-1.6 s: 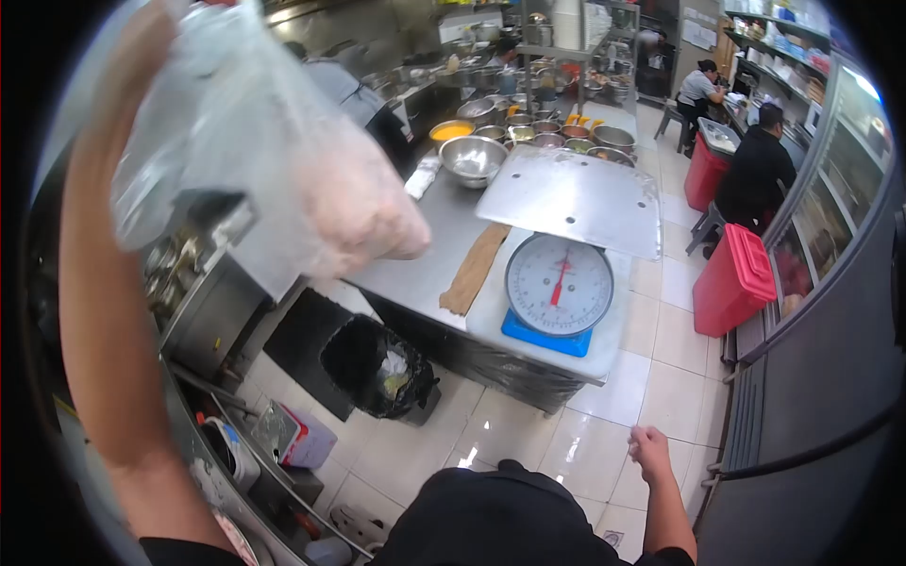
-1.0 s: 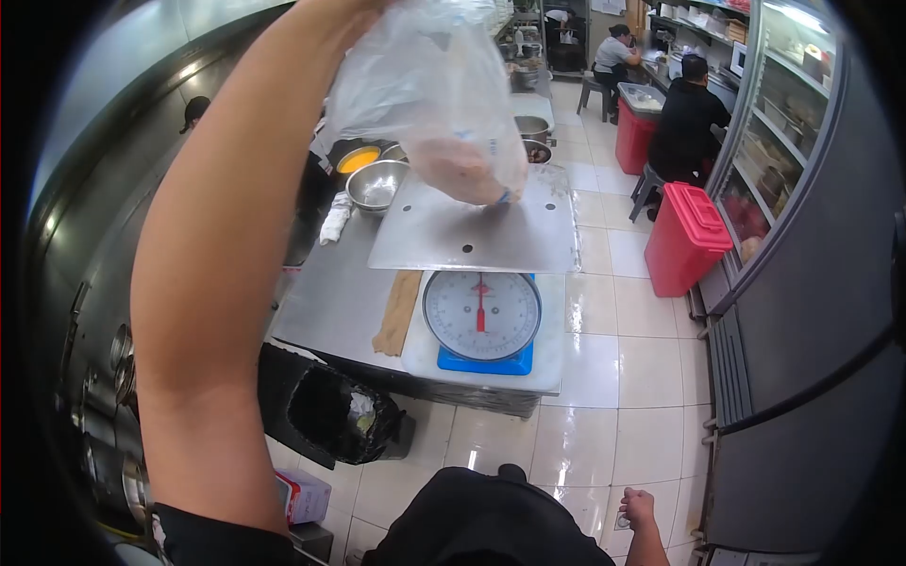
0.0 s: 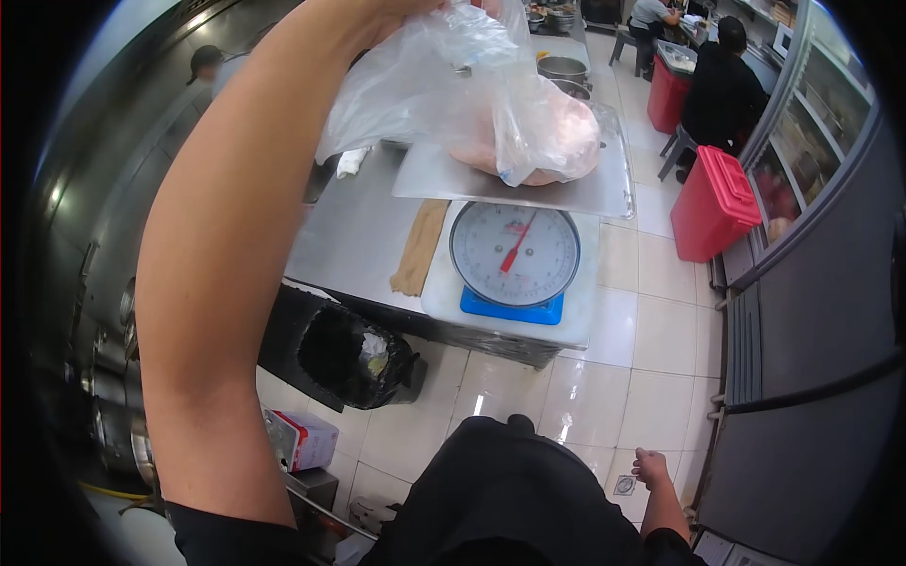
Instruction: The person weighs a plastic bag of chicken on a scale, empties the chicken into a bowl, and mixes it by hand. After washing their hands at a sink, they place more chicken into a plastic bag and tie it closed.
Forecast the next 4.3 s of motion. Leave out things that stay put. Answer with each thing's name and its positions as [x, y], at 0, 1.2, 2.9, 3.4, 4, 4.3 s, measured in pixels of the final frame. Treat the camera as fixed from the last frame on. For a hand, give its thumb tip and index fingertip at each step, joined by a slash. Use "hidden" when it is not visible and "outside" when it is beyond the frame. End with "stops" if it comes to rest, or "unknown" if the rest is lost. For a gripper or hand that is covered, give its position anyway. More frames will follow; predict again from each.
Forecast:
clear plastic bag of chicken: [535, 130] [541, 150] hidden hidden hidden outside
thin clear plastic bag: [389, 102] [375, 163] hidden hidden hidden outside
left hand: outside/[472, 6] [470, 38]/[477, 58] unknown
right hand: [638, 451]/[636, 459] [637, 457]/[638, 464] [331, 411]/[342, 413] [269, 451]/[279, 451] [252, 438]/[261, 436] [264, 413]/[274, 412]

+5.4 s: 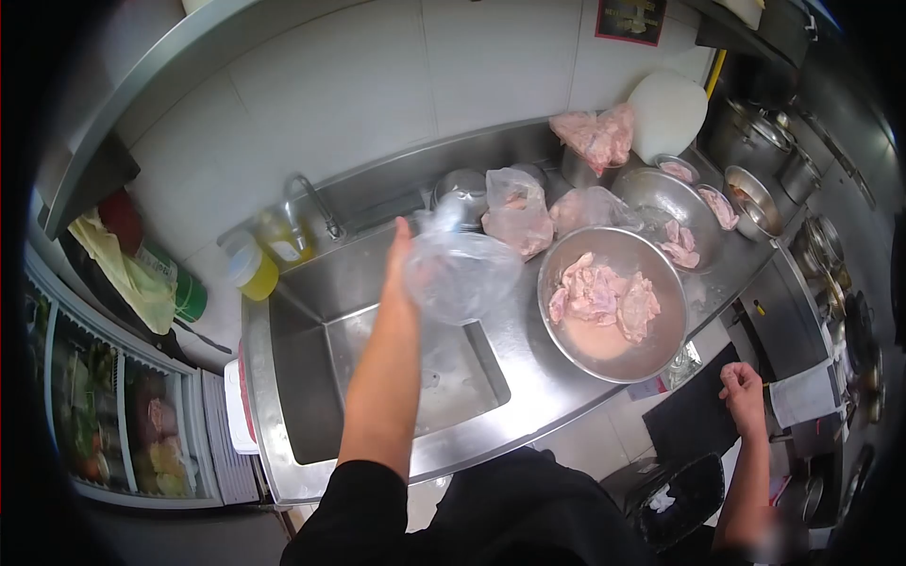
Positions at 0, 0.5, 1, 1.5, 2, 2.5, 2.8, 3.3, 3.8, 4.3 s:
thin clear plastic bag: [462, 273] [500, 288] [514, 302] [491, 326] [498, 328] [484, 328] [489, 329] [491, 333] [499, 331] [482, 335]
left hand: [395, 228]/[431, 235] [462, 287]/[455, 284] [482, 297]/[477, 289] [448, 306]/[452, 304] [454, 302]/[461, 300] [435, 306]/[445, 306] [442, 306]/[450, 308] [446, 302]/[453, 304] [455, 298]/[460, 302] [439, 307]/[445, 314]
right hand: [726, 366]/[724, 373] [722, 384]/[720, 388] [633, 331]/[652, 317] [624, 303]/[642, 283] [635, 285]/[646, 280] [631, 289]/[630, 298] [640, 304]/[641, 289] [632, 308]/[629, 301] [622, 318]/[621, 312] [580, 356]/[583, 328]

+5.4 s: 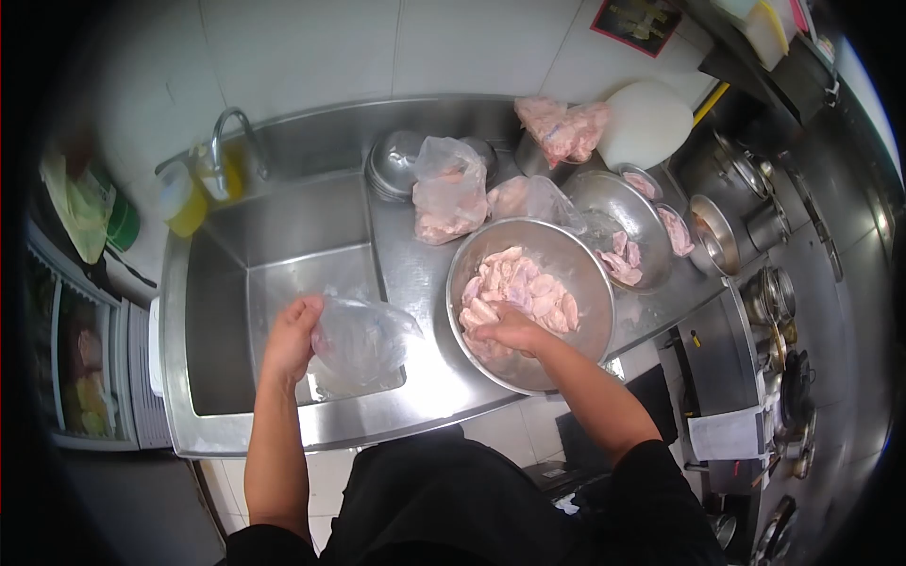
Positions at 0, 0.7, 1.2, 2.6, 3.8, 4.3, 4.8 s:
thin clear plastic bag: [364, 341] [378, 337] [399, 315] [422, 238] [443, 254] stops
handful of raw chicken pieces: [478, 317] [477, 318] [494, 303] [423, 261] [434, 276] stops
left hand: [318, 299]/[327, 305] [340, 295]/[343, 301] [359, 277]/[354, 284] [403, 236]/[409, 245] [408, 257]/[409, 271] stops
right hand: [475, 334]/[484, 308] [486, 294]/[464, 299] [517, 271]/[475, 278] [429, 229]/[408, 225] [486, 309]/[513, 270] [477, 298]/[509, 259] [493, 317]/[517, 275]

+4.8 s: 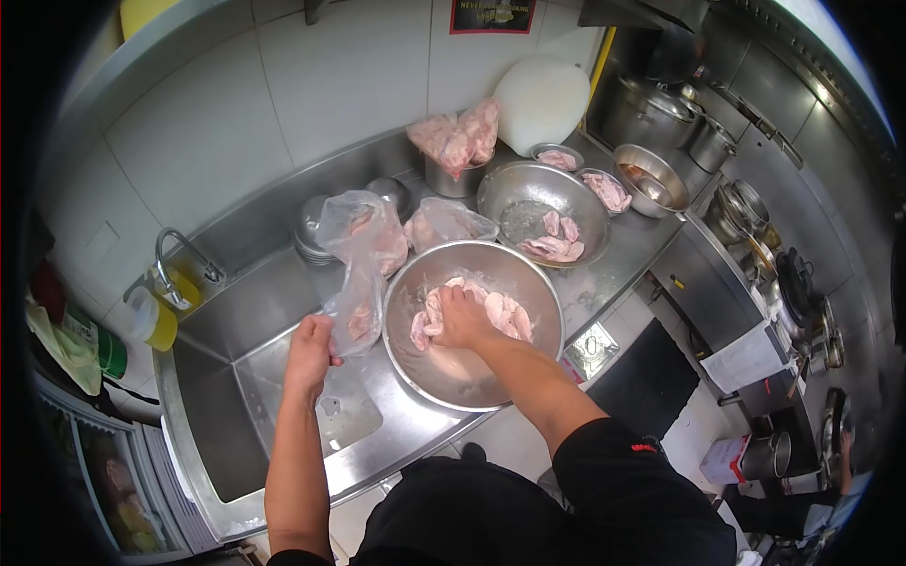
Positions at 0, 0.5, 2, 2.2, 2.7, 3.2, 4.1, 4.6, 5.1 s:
thin clear plastic bag: [357, 300] [358, 303] [363, 310] [363, 310] [360, 308] [357, 310] [356, 316] [353, 317] [349, 319]
handful of raw chicken wings: hidden hidden hidden hidden hidden hidden [468, 377] [448, 379] [468, 340]
left hand: [327, 318]/[334, 328] [331, 318]/[337, 327] [347, 319]/[347, 324] [349, 319]/[350, 325] [339, 320]/[339, 326] [335, 323]/[335, 327] [332, 331]/[335, 337] stops
right hand: [436, 340]/[446, 293] [439, 334]/[448, 294] [486, 303]/[503, 285] [466, 311]/[483, 284] [454, 334]/[457, 291] [464, 315]/[464, 302] [482, 391]/[464, 370] [453, 387]/[443, 383] [471, 322]/[452, 319]

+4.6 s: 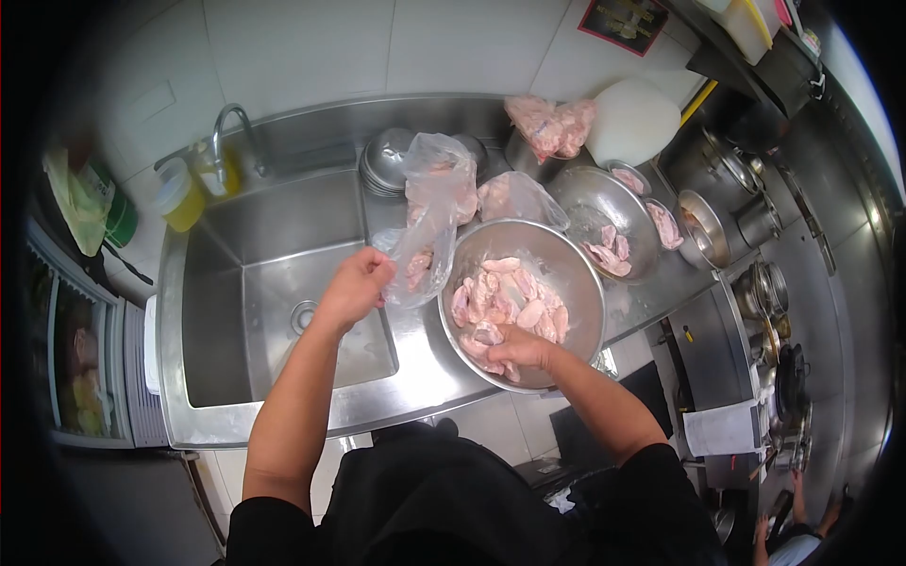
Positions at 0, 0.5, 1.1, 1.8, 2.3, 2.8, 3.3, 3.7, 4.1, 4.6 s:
handful of raw chicken wings: [486, 347] [521, 315] [497, 338] [487, 351] [478, 343] [482, 345] [494, 344] [490, 335] stops
right hand: [490, 357]/[477, 349] [532, 299]/[511, 290] [511, 336]/[509, 323] [452, 336]/[476, 336] [459, 355]/[464, 326] [470, 355]/[465, 336] [487, 334]/[478, 326] [481, 328]/[487, 318] [487, 337]/[490, 328] [488, 325]/[491, 326]

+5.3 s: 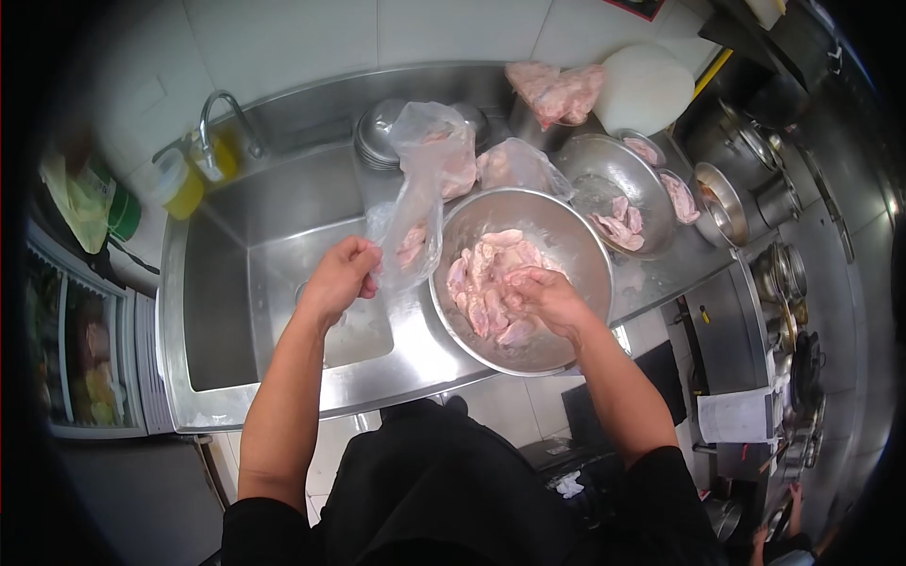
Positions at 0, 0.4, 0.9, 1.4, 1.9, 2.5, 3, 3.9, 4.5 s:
handful of raw chicken wings: [498, 314] [498, 314] [491, 314] [481, 303] [478, 322] [496, 296] [480, 312] [489, 328] [475, 241]
left hand: [378, 250]/[378, 257] [385, 248]/[386, 254] [390, 245]/[387, 249] [392, 249]/[386, 247] [393, 238]/[383, 232] [388, 235]/[383, 234] [391, 237]/[387, 237] [395, 232]/[393, 235] [396, 230]/[388, 233]
right hand: [515, 282]/[504, 280] [533, 290]/[521, 285] [483, 331]/[507, 296] [485, 325]/[504, 290] [473, 333]/[466, 306] [500, 281]/[480, 284] [472, 328]/[474, 308] [474, 328]/[471, 318] [497, 219]/[464, 220]

